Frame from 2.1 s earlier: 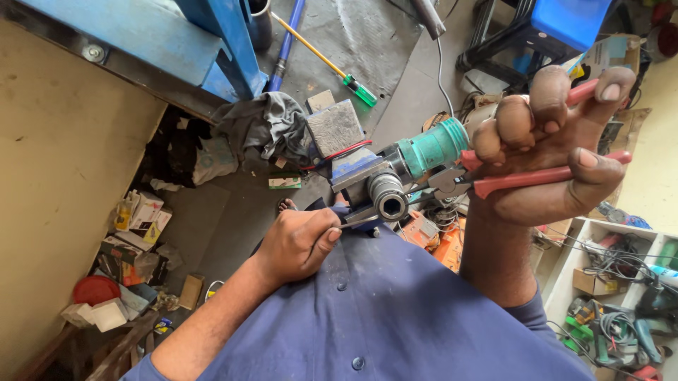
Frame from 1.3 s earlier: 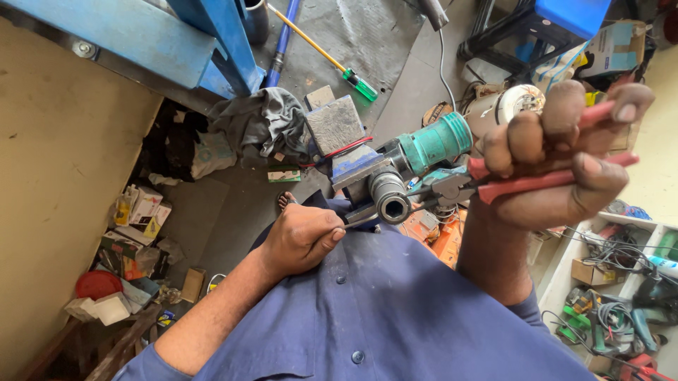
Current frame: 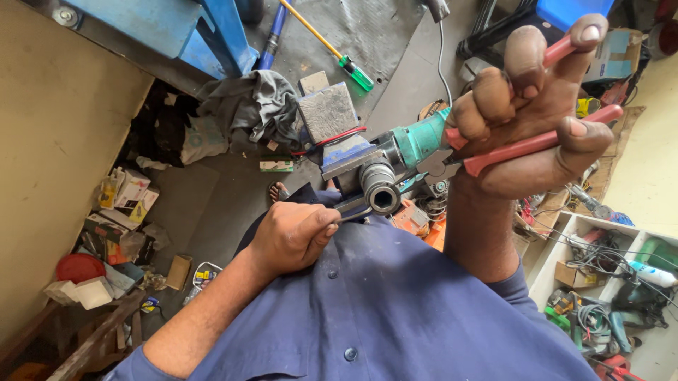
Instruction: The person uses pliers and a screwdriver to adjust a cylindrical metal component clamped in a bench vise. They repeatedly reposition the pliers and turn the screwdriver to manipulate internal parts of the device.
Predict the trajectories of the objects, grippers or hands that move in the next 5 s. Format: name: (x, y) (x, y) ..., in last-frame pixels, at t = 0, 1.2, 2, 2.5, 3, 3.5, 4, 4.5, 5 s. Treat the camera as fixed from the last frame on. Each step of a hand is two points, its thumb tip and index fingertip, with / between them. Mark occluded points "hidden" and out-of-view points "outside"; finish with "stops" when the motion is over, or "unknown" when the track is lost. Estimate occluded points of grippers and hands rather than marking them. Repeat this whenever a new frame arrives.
red-handled circlip pliers: (485, 146) (478, 139) (477, 149) (471, 143) (472, 139) (457, 120) (449, 116) stops
green-handled screwdriver with bent tip: (335, 221) (340, 212) (330, 227) (327, 226) (331, 225) (331, 221) (330, 224) (327, 233) (331, 231)
left hand: (336, 225)/(333, 221) (342, 217)/(343, 208) (334, 229)/(334, 221) (333, 230)/(327, 233) (340, 227)/(336, 226) (339, 223)/(333, 225) (338, 225)/(330, 227) (335, 231)/(328, 232) (336, 237)/(332, 236)
right hand: (582, 123)/(589, 45) (569, 118)/(586, 36) (575, 131)/(593, 37) (565, 120)/(588, 34) (571, 111)/(586, 17) (582, 79)/(490, 37) (566, 40)/(487, 66) (533, 56)/(493, 65) (526, 56)/(503, 72)

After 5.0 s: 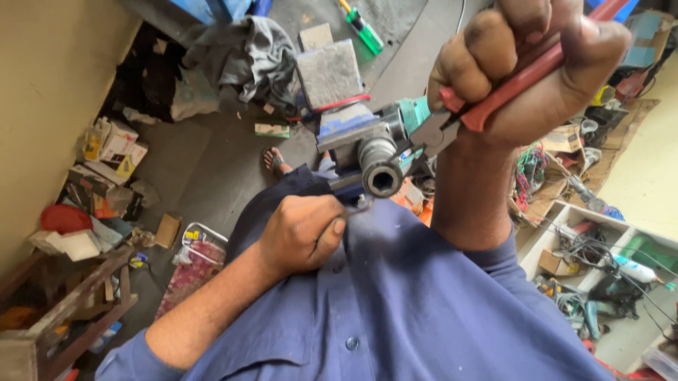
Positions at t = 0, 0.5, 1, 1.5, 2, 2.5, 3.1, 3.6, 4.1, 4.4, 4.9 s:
red-handled circlip pliers: (480, 95) (478, 80) (526, 108) (505, 144) (501, 176) (502, 188) (501, 190) (499, 197) (499, 169) (503, 174) (502, 179)
green-handled screwdriver with bent tip: (339, 215) (328, 201) (355, 177) (341, 174) (300, 182) (303, 169) (316, 180) (312, 183) (316, 187) (314, 188) (309, 191)
left hand: (345, 222)/(340, 219) (352, 211)/(334, 194) (387, 200)/(410, 149) (361, 198)/(366, 145) (311, 192)/(309, 173) (311, 179)/(324, 156) (320, 187)/(309, 187) (315, 188)/(305, 185) (320, 191)/(308, 191) (320, 191)/(305, 193) (314, 196)/(300, 194)
right hand: (590, 26)/(556, 43) (660, 7)/(539, 7) outside/(586, 69) outside/(587, 78) (659, 232)/(643, 137) (593, 207)/(631, 158) (590, 212)/(644, 154) (586, 213)/(627, 171) (592, 192)/(642, 93) (596, 200)/(655, 115) (580, 195)/(584, 172)

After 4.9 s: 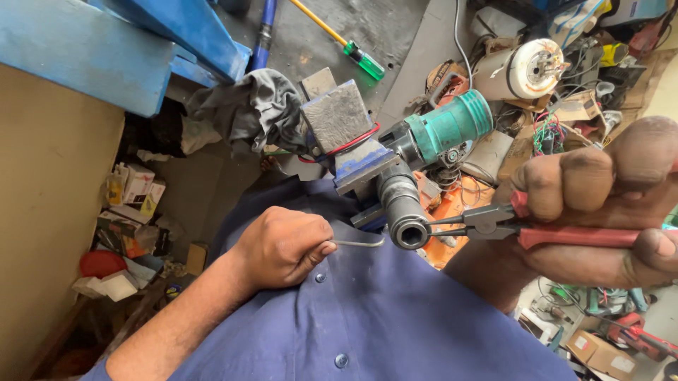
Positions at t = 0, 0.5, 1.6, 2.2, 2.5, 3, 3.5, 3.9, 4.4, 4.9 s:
red-handled circlip pliers: (547, 221) (541, 222) (541, 201) (525, 182) (471, 151) (525, 173) (532, 182) (528, 176) (522, 160) (521, 164)
green-handled screwdriver with bent tip: (331, 241) (338, 239) (393, 229) (377, 228) (376, 230) (377, 225) (325, 228) (339, 253) stops
left hand: (336, 247)/(321, 245) (345, 244)/(330, 241) (405, 257)/(427, 209) (416, 255)/(414, 201) (414, 257)/(414, 201) (416, 258)/(414, 209) (341, 238)/(337, 221) (344, 260)/(342, 249) (343, 259)/(332, 256) (348, 260)/(337, 259)
right hand: (647, 244)/(644, 212) (623, 230)/(614, 229) outside (652, 179)/(650, 77) (548, 125)/(505, 65) (654, 164)/(641, 43) (647, 168)/outside (636, 156)/(673, 42) (651, 143)/(624, 38) (641, 147)/(617, 51)

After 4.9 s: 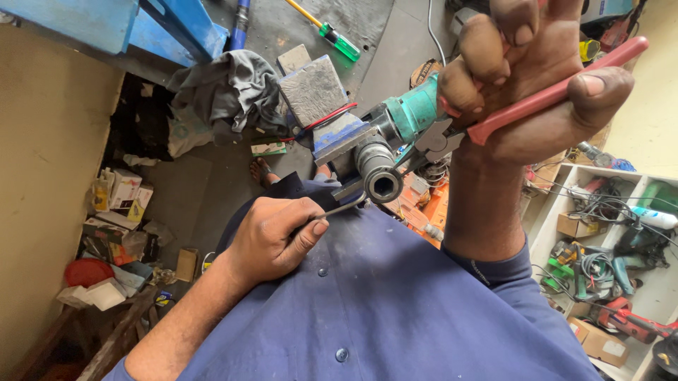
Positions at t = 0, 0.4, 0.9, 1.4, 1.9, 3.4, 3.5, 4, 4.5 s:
red-handled circlip pliers: (487, 112) (491, 113) (492, 113) (543, 136) (478, 216) (492, 242) (490, 245) (475, 241) (549, 206)
green-handled screwdriver with bent tip: (318, 217) (327, 221) (330, 218) (322, 214) (329, 219) (296, 233) (300, 233) (307, 215) (292, 202)
left hand: (327, 224)/(317, 226) (329, 223)/(324, 228) (334, 222)/(333, 217) (328, 220)/(327, 216) (332, 219)/(338, 205) (258, 249)/(258, 245) (262, 247)/(258, 250) (292, 230)/(305, 210) (279, 207)/(286, 203)
right hand: (595, 79)/outside (595, 75)/outside (576, 71)/outside (668, 123)/(644, 37) (442, 198)/(469, 184) (498, 225)/(543, 185) (491, 233)/(543, 191) (477, 239)/(599, 194) outside

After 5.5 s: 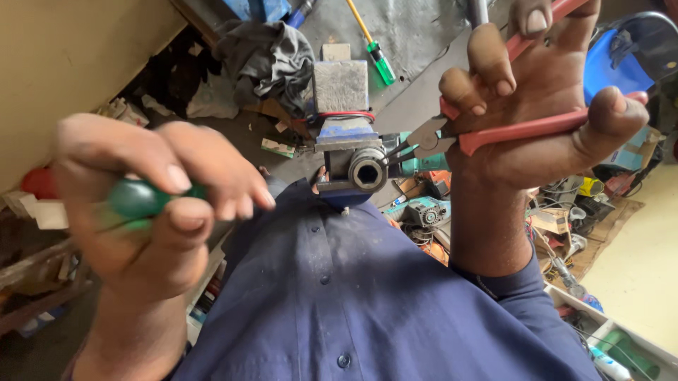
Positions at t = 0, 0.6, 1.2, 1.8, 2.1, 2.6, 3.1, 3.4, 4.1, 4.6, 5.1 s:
red-handled circlip pliers: (485, 121) (485, 107) (488, 99) (486, 98) (485, 96) (471, 100) (478, 95) (480, 95) (484, 110) (484, 102) (429, 66)
green-handled screwdriver with bent tip: (157, 196) (264, 177) (331, 120) (323, 182) (319, 212) (294, 215) (261, 244) (280, 204) hidden hidden hidden
left hand: (198, 226)/(167, 172) (229, 193)/(301, 190) (331, 123)/(370, 154) (304, 167)/(349, 185) (342, 188)/(366, 197) (272, 238)/(325, 221) (233, 260)/(307, 235) (224, 223)/(320, 242) (273, 181)/(317, 223) (235, 225)/(303, 254) (264, 211)/(315, 249)
right hand: (630, 102)/(576, 26) (626, 57)/outside (623, 34)/outside (615, 33)/outside (611, 24)/outside (583, 22)/outside (630, 18)/outside outside outside (633, 29)/outside outside

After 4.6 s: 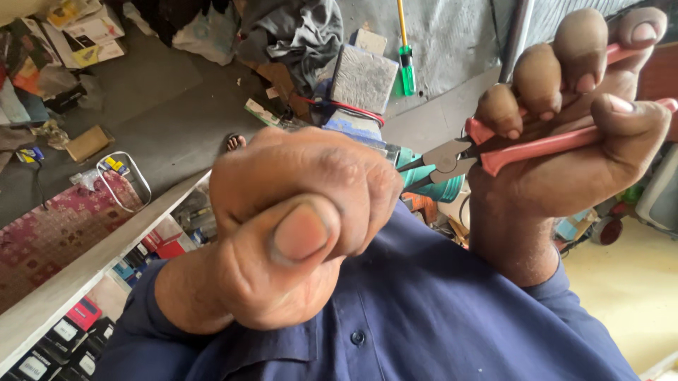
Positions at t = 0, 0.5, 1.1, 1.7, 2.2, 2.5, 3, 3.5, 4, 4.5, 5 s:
red-handled circlip pliers: (507, 142) (470, 89) (486, 104) (485, 96) (482, 95) (471, 88) (451, 87) (443, 92) (473, 95) (460, 87) (465, 93)
left hand: (299, 219)/(319, 253) (322, 206)/(329, 249) (275, 296)/(304, 286) outside/(236, 319) outside/(219, 328) outside/(237, 323) unknown
right hand: (667, 123)/(619, 53) (595, 20)/(516, 0) (607, 53)/(558, 25) (605, 19)/(542, 19) (598, 15)/(528, 14) (599, 10)/(516, 13) (539, 8)/(499, 21) (530, 4)/(496, 56) (570, 17)/outside outside (546, 6)/(501, 1)

